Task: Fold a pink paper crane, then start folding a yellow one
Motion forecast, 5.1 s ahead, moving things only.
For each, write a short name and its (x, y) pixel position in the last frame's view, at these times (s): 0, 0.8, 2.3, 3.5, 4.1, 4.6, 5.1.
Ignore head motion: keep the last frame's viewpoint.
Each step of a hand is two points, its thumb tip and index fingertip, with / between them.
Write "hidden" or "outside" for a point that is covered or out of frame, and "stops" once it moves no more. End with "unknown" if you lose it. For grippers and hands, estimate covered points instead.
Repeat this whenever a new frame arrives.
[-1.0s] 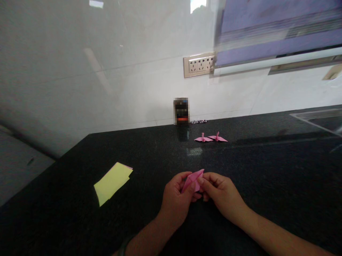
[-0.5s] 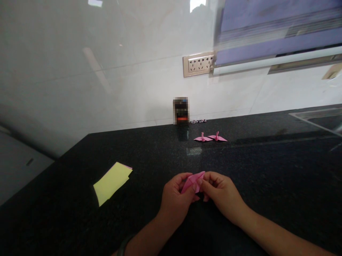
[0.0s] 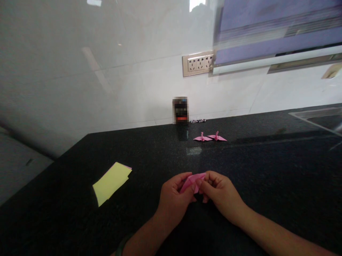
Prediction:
partly folded pink paper: (194, 182) (193, 183) (187, 181) (191, 182) (192, 186) (194, 188) (196, 189)
left hand: (197, 185)/(193, 175) (193, 186)/(192, 173) (185, 175)/(186, 173) (187, 179)/(192, 188) (191, 180)/(193, 188) (193, 181)/(196, 184) (195, 183)/(198, 187)
right hand: (198, 181)/(201, 188) (199, 177)/(200, 183) (191, 193)/(195, 206) (193, 191)/(195, 180) (196, 178)/(192, 185) (196, 180)/(197, 190) (196, 181)/(200, 190)

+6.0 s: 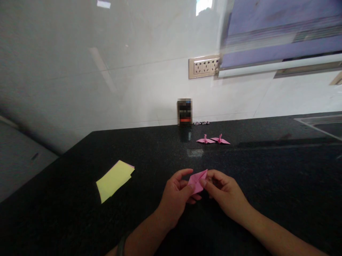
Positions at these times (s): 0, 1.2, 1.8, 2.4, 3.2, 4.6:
partly folded pink paper: (198, 182) (200, 192) (197, 191) (198, 194) (200, 202) (197, 206)
left hand: (198, 183)/(193, 174) (200, 183)/(201, 189) (197, 179)/(198, 188) (198, 180)/(199, 189) (203, 189)/(206, 194) (197, 204)/(199, 210)
right hand: (202, 180)/(202, 185) (207, 178)/(200, 182) (202, 180)/(196, 183) (201, 180)/(197, 181) (201, 184)/(197, 184) (211, 199)/(208, 208)

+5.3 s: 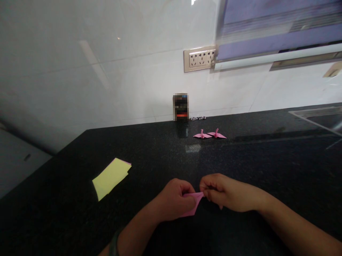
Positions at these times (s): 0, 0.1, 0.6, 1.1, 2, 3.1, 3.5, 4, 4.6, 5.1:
partly folded pink paper: (194, 201) (195, 202) (194, 198) (196, 200) (195, 183) (189, 180) (189, 190) (190, 187) (192, 189) (187, 177)
left hand: (193, 200)/(195, 205) (194, 201)/(195, 205) (200, 189)/(199, 192) (200, 188)/(198, 194) (201, 189)/(193, 170) (194, 182)/(193, 186) (192, 182)/(189, 188) (186, 172)/(192, 181) (192, 177)/(193, 185) (190, 175)/(192, 180)
right hand: (207, 194)/(206, 201) (208, 193)/(208, 200) (193, 189)/(196, 186) (194, 185)/(197, 188) (199, 172)/(200, 179) (188, 190)/(194, 198) (187, 197)/(197, 207) (188, 196)/(198, 206) (192, 183)/(197, 194) (189, 183)/(192, 197)

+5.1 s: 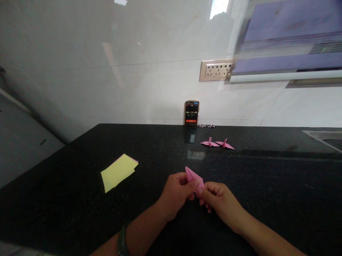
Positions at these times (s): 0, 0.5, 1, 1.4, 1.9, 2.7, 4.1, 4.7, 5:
partly folded pink paper: (195, 181) (192, 181) (197, 173) (199, 173) (198, 174) (202, 184) (205, 187) (205, 187) (202, 183)
left hand: (199, 180)/(200, 186) (196, 176)/(195, 188) (192, 173)/(195, 183) (198, 180)/(199, 186) (200, 184)/(202, 185) (200, 190)/(197, 192) (200, 189)/(199, 179) (205, 189)/(204, 192) (201, 182)/(201, 188)
right hand: (197, 188)/(198, 202) (196, 191)/(197, 205) (203, 183)/(203, 196) (204, 181)/(206, 195) (204, 183)/(206, 196) (211, 178)/(207, 181) (207, 178)/(207, 189) (206, 185)/(208, 185) (203, 185)/(204, 189)

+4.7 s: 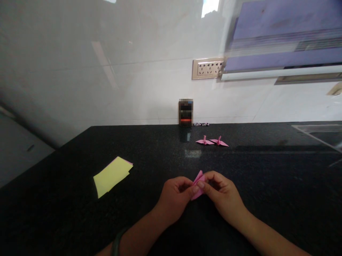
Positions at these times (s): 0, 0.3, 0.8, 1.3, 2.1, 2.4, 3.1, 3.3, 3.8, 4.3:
partly folded pink paper: (198, 186) (195, 182) (194, 188) (194, 196) (197, 192) (197, 184) (203, 193) (205, 194) (197, 181) (194, 179)
left hand: (199, 188)/(198, 191) (195, 181)/(195, 187) (197, 185)/(197, 186) (190, 175)/(190, 192) (197, 185)/(199, 196) (202, 192)/(201, 188) (205, 199)/(204, 208) (207, 201)/(206, 210) (200, 188)/(202, 196) (193, 179)/(200, 184)
right hand: (199, 184)/(202, 184) (196, 184)/(197, 188) (196, 189)/(199, 197) (195, 194)/(199, 202) (199, 185)/(201, 197) (201, 182)/(202, 192) (201, 179)/(204, 192) (207, 172)/(211, 190) (202, 183)/(200, 183) (204, 188)/(190, 183)

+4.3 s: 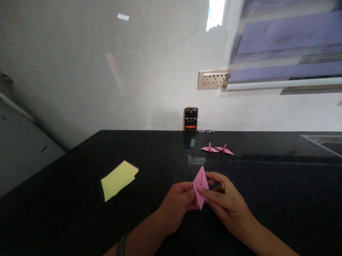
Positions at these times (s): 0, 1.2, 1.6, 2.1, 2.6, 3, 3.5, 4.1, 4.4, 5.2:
partly folded pink paper: (201, 187) (204, 188) (205, 194) (202, 194) (204, 195) (201, 196) (203, 199) (202, 192) (201, 190) (207, 195)
left hand: (200, 187)/(208, 193) (206, 198)/(209, 205) (205, 196)/(200, 183) (200, 190)/(200, 197) (207, 198)/(210, 204) (200, 190)/(198, 192) (206, 195)/(204, 203) (202, 190)/(202, 196) (200, 190)/(198, 198) (206, 197)/(207, 200)
right hand: (211, 197)/(197, 191) (208, 188)/(209, 199) (209, 186)/(213, 201) (206, 191)/(205, 181) (207, 189)/(209, 200) (201, 200)/(204, 205) (195, 206)/(198, 217) (200, 195)/(204, 214) (205, 191)/(206, 204) (209, 190)/(207, 199)

